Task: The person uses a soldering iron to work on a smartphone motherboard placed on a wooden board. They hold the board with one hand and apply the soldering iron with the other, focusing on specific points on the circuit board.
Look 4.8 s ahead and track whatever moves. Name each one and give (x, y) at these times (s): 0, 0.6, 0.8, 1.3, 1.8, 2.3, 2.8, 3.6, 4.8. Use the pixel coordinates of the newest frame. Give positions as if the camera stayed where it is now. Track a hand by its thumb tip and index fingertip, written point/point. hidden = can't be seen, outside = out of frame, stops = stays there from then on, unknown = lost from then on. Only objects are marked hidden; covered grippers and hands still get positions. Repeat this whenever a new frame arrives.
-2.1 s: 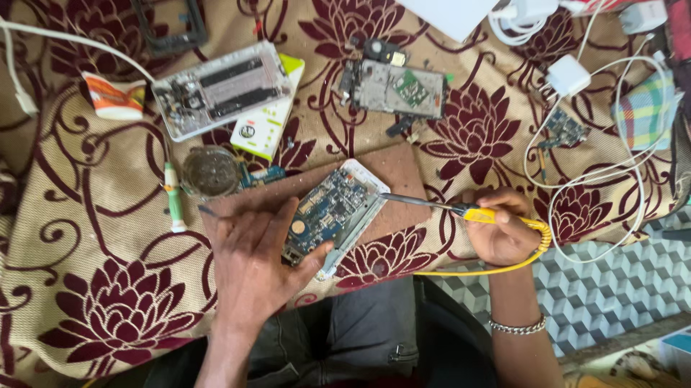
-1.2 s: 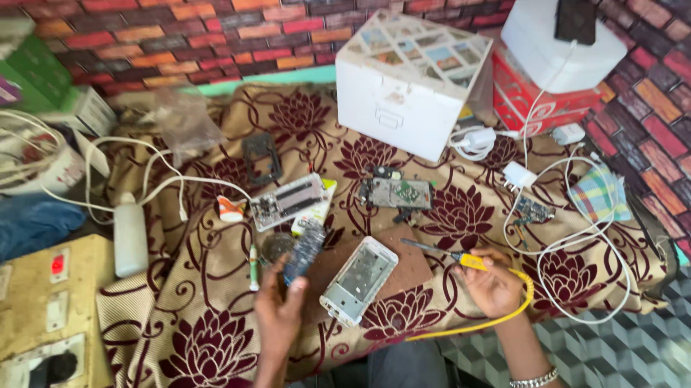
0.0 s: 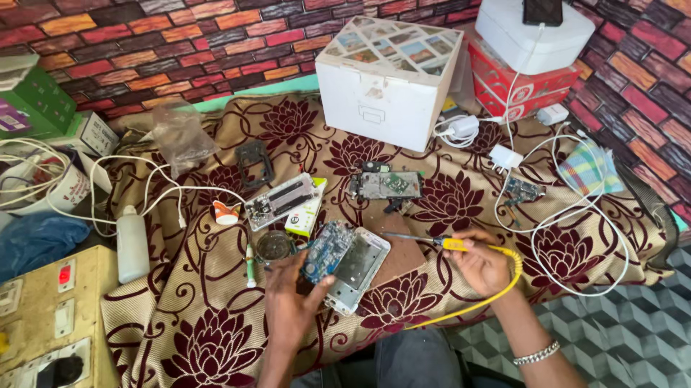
yellow soldering iron: (451, 244) (459, 220) (460, 222) (456, 244) (467, 229) (470, 229) (471, 206) (436, 218) (459, 227)
blue phone motherboard: (327, 251) (345, 257) (346, 252) (345, 253) (357, 237) (381, 254) (374, 250) (362, 247) (359, 237)
white phone chassis: (355, 271) (355, 271) (364, 251) (363, 252) (368, 242) (375, 242) stops
left hand: (342, 283)/(316, 255) (357, 294)/(320, 242) (347, 278)/(321, 247) (339, 279)/(319, 249) (352, 245)/(363, 227) (353, 250)/(346, 246) (347, 247)/(343, 241) (337, 242)/(335, 240) (336, 244)/(339, 233)
right hand: (471, 241)/(460, 234) (480, 231)/(465, 213) (498, 220)/(467, 215) (502, 222)/(457, 235) (517, 217)/(473, 219) (516, 216)/(475, 223) (488, 212)/(474, 202) (448, 200)/(441, 215) (468, 208)/(457, 217)

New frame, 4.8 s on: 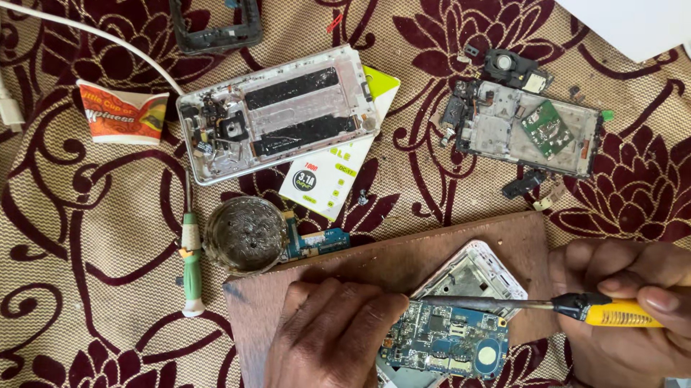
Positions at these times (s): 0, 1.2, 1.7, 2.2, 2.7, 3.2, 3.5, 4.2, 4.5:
yellow soldering iron: (610, 314) (594, 318) (597, 320) (608, 315) (609, 316) (608, 318) (613, 320) (611, 323) (626, 320)
blue phone motherboard: (445, 337) (441, 337) (442, 334) (443, 330) (443, 327) (440, 328) (443, 329) (439, 327) (438, 325)
left hand: (381, 323)/(394, 298) (377, 321)/(388, 294) (379, 318)/(389, 292) (388, 315)/(391, 291) (385, 314)/(391, 287) (385, 311)/(389, 287) stops
right hand: (653, 291)/(612, 290) (642, 295)/(600, 289) (641, 304)/(600, 299) (646, 299)/(612, 290) (643, 298)/(613, 288) (628, 309)/(612, 288) (637, 311)/(620, 291) (649, 309)/(617, 299) (644, 308)/(629, 292)

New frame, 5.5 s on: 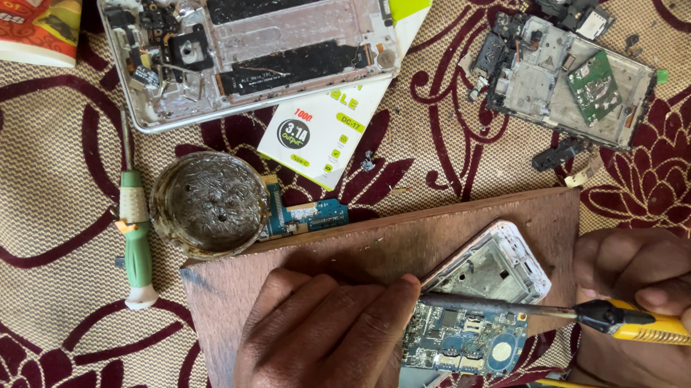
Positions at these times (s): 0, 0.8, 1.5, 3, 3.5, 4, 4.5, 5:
yellow soldering iron: (637, 322) (642, 320) (641, 325) (654, 329) (655, 329) (651, 333) (652, 335) (661, 324)
left hand: (404, 312)/(406, 287) (399, 317)/(405, 284) (396, 310)/(403, 267) stops
right hand: (667, 314)/(647, 295) (661, 311)/(653, 293) (683, 314)/(654, 303) (677, 315)/(666, 305) (675, 313)/(667, 304) (670, 326)/(656, 314) (672, 309)/(661, 307) (676, 307)/(661, 293)

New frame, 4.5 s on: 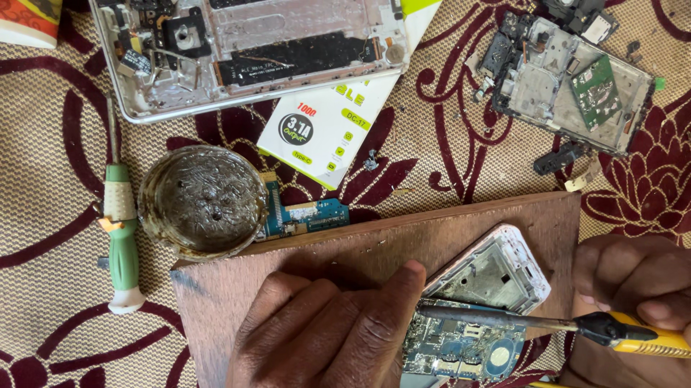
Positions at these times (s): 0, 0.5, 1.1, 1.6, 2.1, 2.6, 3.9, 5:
yellow soldering iron: (637, 335) (644, 324) (643, 332) (646, 327) (646, 322) (649, 326) (654, 325) (646, 315)
left hand: (389, 317)/(406, 270) (392, 318)/(407, 266) (387, 318)/(407, 263) (398, 317)/(402, 261) (399, 316)/(403, 259) (400, 327)/(402, 264) (397, 328)/(401, 258) (387, 320)/(401, 256)
right hand: (656, 310)/(646, 307) (658, 307)/(644, 294) (650, 309)/(655, 305) (660, 304)/(660, 303) (671, 294)/(663, 292) (670, 301)/(667, 302) (679, 297)/(668, 302) outside/(661, 299)

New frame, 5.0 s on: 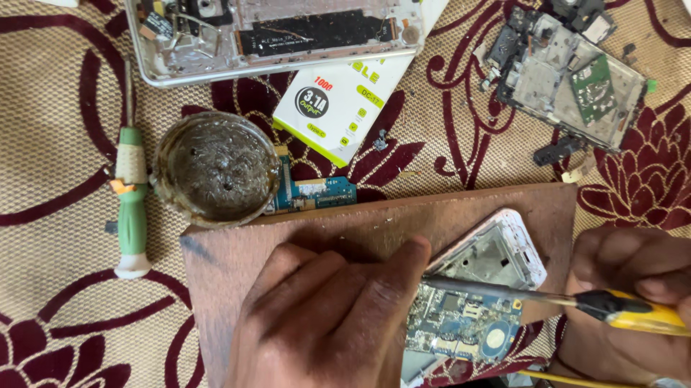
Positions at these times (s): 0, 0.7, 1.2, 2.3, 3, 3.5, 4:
yellow soldering iron: (632, 311) outside outside (467, 176) stops
blue phone motherboard: (461, 321) (479, 385) stops
left hand: (393, 302)/(411, 240) outside outside unknown
right hand: (677, 305)/(645, 299) outside outside (684, 208)/outside outside unknown

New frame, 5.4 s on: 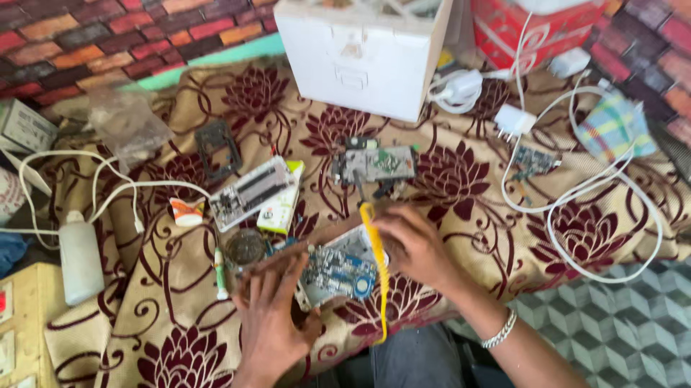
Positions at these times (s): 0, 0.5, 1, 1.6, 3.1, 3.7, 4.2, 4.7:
left hand: (314, 314)/(300, 252) (258, 307)/(265, 287) (256, 313)/(263, 315) (234, 283)/(255, 294) (261, 310)/(261, 283) (277, 304)/(266, 276) (281, 311)/(263, 279) (294, 307)/(268, 272)
right hand: (380, 240)/(377, 223) (401, 229)/(400, 241) (407, 218)/(399, 216) (416, 203)/(391, 193) (368, 323)/(357, 314) (374, 295)/(355, 285) (373, 253)/(342, 237) (379, 233)/(372, 221)

